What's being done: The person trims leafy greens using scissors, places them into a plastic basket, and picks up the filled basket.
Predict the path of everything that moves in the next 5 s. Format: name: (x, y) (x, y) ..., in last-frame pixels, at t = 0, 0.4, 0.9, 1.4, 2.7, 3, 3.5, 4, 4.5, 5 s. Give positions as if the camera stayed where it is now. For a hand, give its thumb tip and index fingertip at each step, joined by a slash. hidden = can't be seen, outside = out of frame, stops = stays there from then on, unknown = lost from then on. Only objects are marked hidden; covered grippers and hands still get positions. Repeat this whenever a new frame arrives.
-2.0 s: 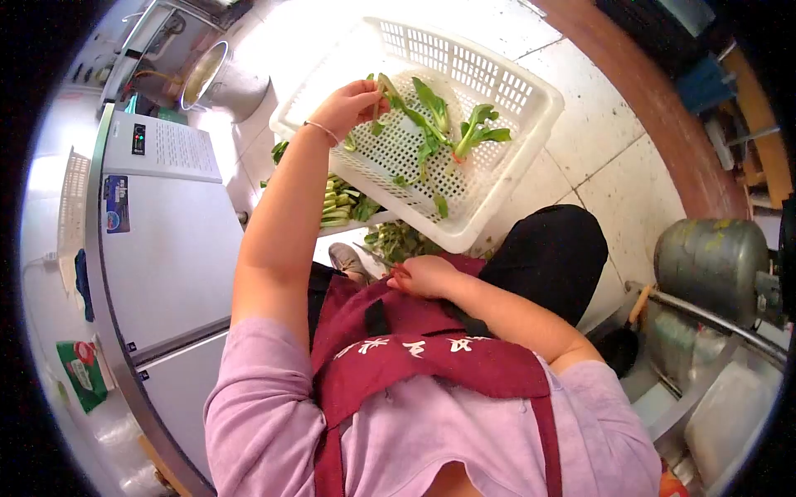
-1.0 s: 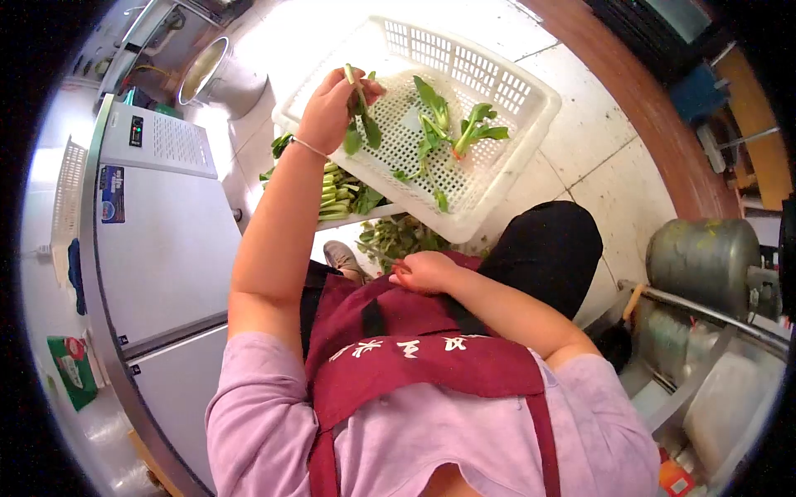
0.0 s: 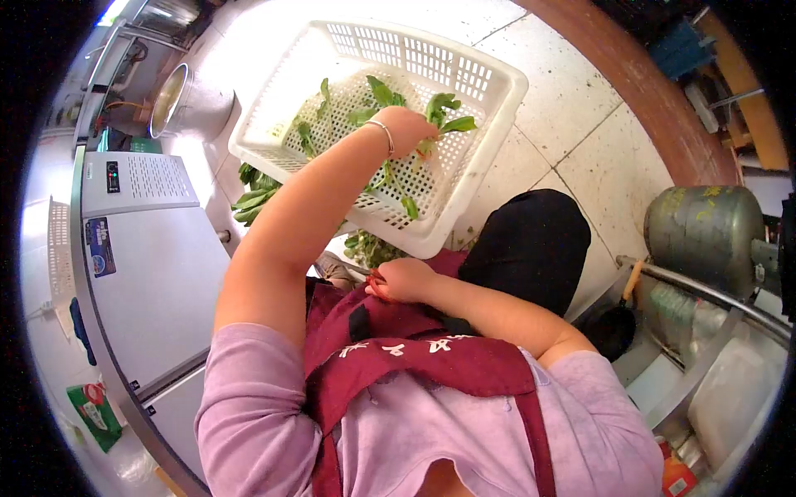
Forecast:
red-handled scissors: (371, 276) (371, 277) (369, 277) (369, 293) (374, 290) (376, 278) (375, 279) (371, 279) (367, 289) (372, 286)
bunch of leafy greens: (362, 115) (365, 112) (262, 269) (310, 299) (336, 283) (318, 274) (258, 215) (248, 256) (310, 269) (334, 284)
bok choy with reddish root: (438, 122) (389, 106) (275, 249) (314, 286) (339, 273) (321, 262) (272, 208) hidden hidden hidden
left hand: (416, 142)/(427, 137) (386, 114)/(386, 95) (254, 244)/(266, 221) (299, 270)/(310, 264) (345, 280)/(337, 274) (326, 268)/(317, 260) (275, 206)/(272, 188) (246, 254)/(250, 219) (314, 261)/(311, 250) (339, 270)/(335, 268)
right hand: (367, 291)/(388, 285) (368, 291)/(386, 286) (362, 291)/(381, 289) (360, 309)/(377, 303) (359, 298)/(390, 310) (365, 296)/(396, 296) (366, 295)/(391, 289) (363, 295)/(388, 291) (359, 307)/(375, 301) (358, 300)/(383, 299)

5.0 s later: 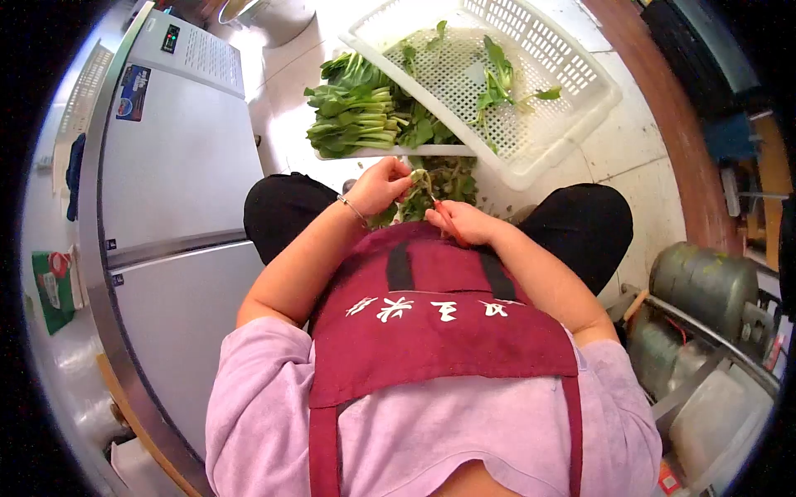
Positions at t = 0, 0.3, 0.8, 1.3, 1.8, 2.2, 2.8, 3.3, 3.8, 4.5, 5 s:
bunch of leafy greens: (400, 193) (397, 192) (385, 114) (466, 72) (521, 52) (438, 77) (359, 187) (367, 194) (381, 181) (383, 197) (388, 197)
broad-leafed bok choy: (499, 63) (499, 63) (499, 63) (502, 66) (521, 61) (450, 83) (382, 185) (391, 189) (394, 183) (394, 190) (395, 190)
left hand: (413, 180)/(407, 178) (411, 181)/(406, 179) (409, 105)/(414, 102) (506, 63)/(503, 58) (523, 58)/(523, 52) (464, 58)/(469, 57) (382, 174)/(380, 166) (391, 181)/(386, 171) (394, 184)/(384, 170) (395, 183)/(399, 178) (407, 186)/(403, 183)
right hand: (424, 214)/(441, 226) (424, 213)/(445, 232) (428, 224)/(446, 227) (432, 212)/(448, 217) (436, 204)/(450, 213) (431, 210)/(449, 217) (427, 214)/(436, 224) (425, 227)/(432, 236) (430, 210)/(442, 221) (432, 211)/(433, 233) (429, 213)/(433, 231)

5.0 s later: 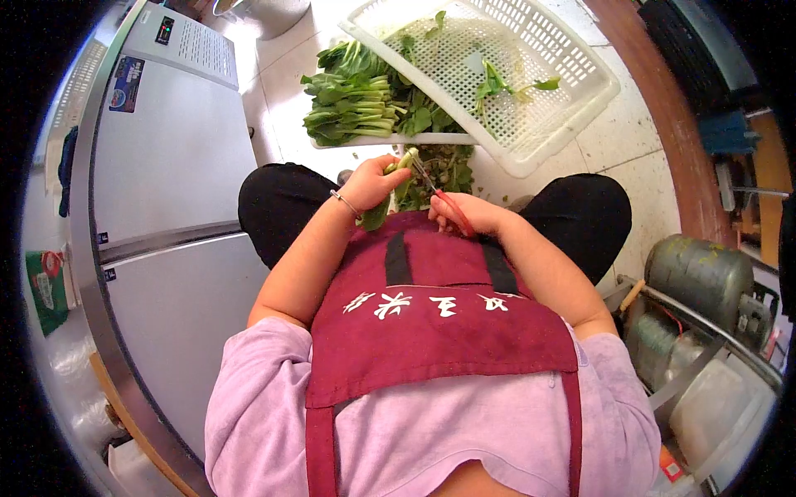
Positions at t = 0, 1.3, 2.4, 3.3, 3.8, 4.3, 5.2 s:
bunch of leafy greens: (387, 184) (316, 65) hidden hidden hidden hidden hidden
broad-leafed bok choy: (393, 178) (321, 58) hidden hidden hidden hidden hidden
small leafy green sprig: (490, 83) (490, 83) (490, 83) (490, 83) (495, 67) (458, 66) (388, 154)
left hand: (407, 173)/(402, 171) (327, 60)/(320, 52) (347, 34)/(347, 40) (497, 64)/(501, 63) (495, 55)/(490, 51) (454, 58)/(469, 56) (391, 157)/(386, 151)
right hand: (429, 199)/(433, 219) (429, 208)/(451, 214) (431, 193)/(446, 199) (432, 198)/(445, 203) (436, 199)/(447, 202) (432, 203)/(447, 208) (422, 207)/(433, 212)

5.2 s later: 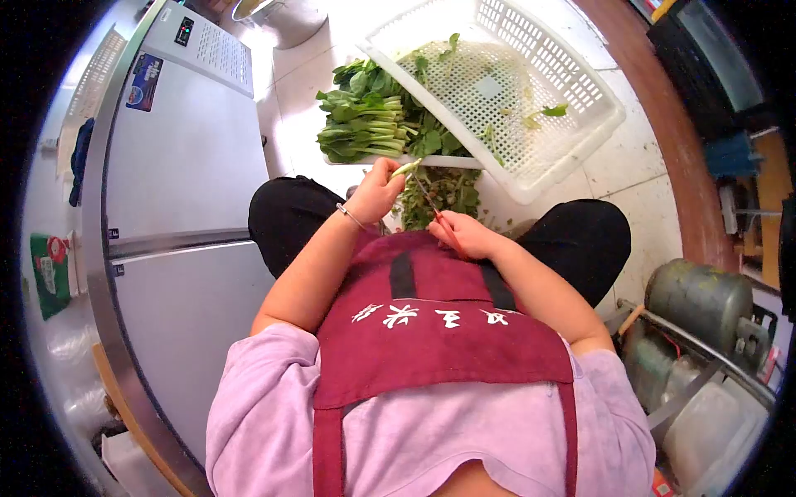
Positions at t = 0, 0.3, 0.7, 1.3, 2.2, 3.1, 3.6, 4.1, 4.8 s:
red-handled scissors: (439, 219) (441, 218) (444, 214) (441, 221) (446, 212) (443, 209) (442, 210) (441, 198) (395, 197)
small leafy green sprig: (398, 175) (401, 175) (410, 174) (406, 185) (466, 43) (380, 102) hidden hidden hidden
left hand: (401, 178)/(396, 172) (406, 175)/(401, 170) (414, 178)/(405, 172) (414, 191)/(408, 192) (475, 52)/(462, 48) (381, 103)/(379, 97) (366, 121)/(367, 98) (402, 178)/(402, 186) (394, 186)/(413, 169)
right hand: (429, 229)/(438, 234) (430, 225)/(439, 233) (433, 217)/(433, 235) (429, 228)/(447, 247) (436, 222)/(453, 230) (432, 216)/(449, 226) (432, 218)/(448, 227) (435, 219)/(443, 212) (447, 203)/(456, 178)

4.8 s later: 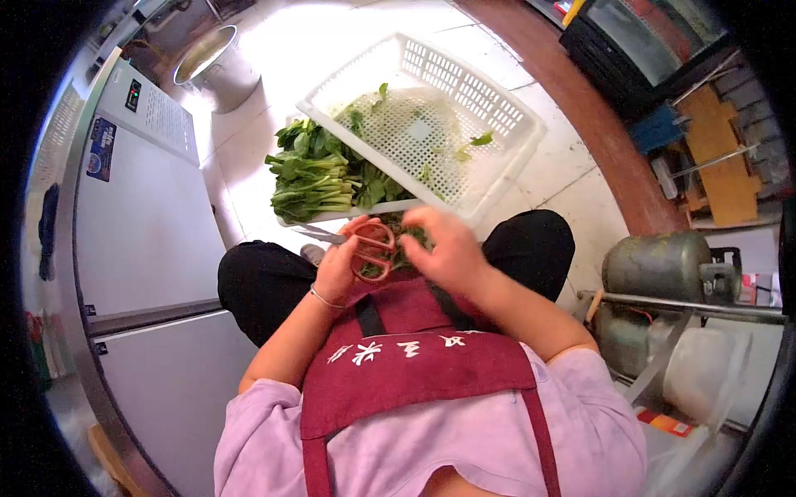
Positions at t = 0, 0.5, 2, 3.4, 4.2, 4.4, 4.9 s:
white perforated plastic basket: (423, 129) (424, 126) (549, 162) (586, 197) (561, 197) (583, 191) (585, 224)
left hand: (355, 236)/(368, 218) (343, 240)/(355, 225) (376, 234)/(382, 225) (372, 235)/(380, 228) (373, 239)/(378, 231) (370, 238)/(375, 229) (365, 235)/(369, 226)
right hand: (406, 242)/(410, 219) (453, 210)/(459, 205) (596, 209)/(592, 201) (595, 244)/(602, 241) (579, 241)/(573, 240) (613, 226)/(608, 226) (572, 240)/(574, 238)

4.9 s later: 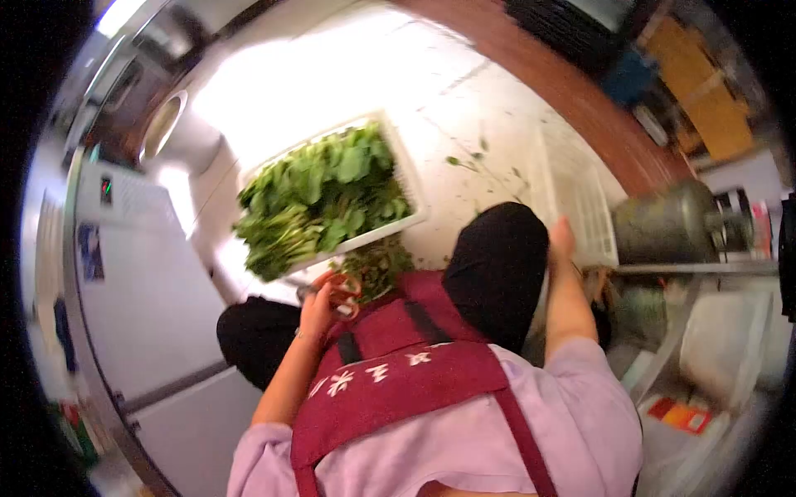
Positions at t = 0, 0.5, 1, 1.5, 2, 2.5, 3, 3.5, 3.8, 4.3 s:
red-handled scissors: (328, 292) (331, 294) (329, 296) (294, 288) (51, 308) (91, 395) (90, 418) hidden hidden hidden
white perforated plastic basket: (575, 199) (554, 209) (550, 215) (556, 197) stops
white basket filled with leafy greens: (330, 195) (330, 195) (330, 195) (330, 195) (330, 195) (330, 195) (330, 195) (330, 195) (331, 208) (332, 211)
left hand: (328, 283)/(333, 271) (331, 285)/(340, 273) (331, 286)/(339, 274) (285, 279)/(291, 263) (68, 279)/(62, 277) (84, 378)/(88, 386) (63, 269)/(57, 259) (227, 236)/(241, 244) (230, 229)/(246, 237) (221, 227)/(241, 232)
right hand: (557, 226)/(559, 223) (523, 244)/(521, 245) (522, 271)/(523, 274) (565, 205)/(563, 201) (385, 277)/(385, 268) (400, 279)/(404, 269) (398, 222)/(402, 216) (408, 176)/(425, 161) (395, 181)/(400, 172) (405, 189)/(407, 179)

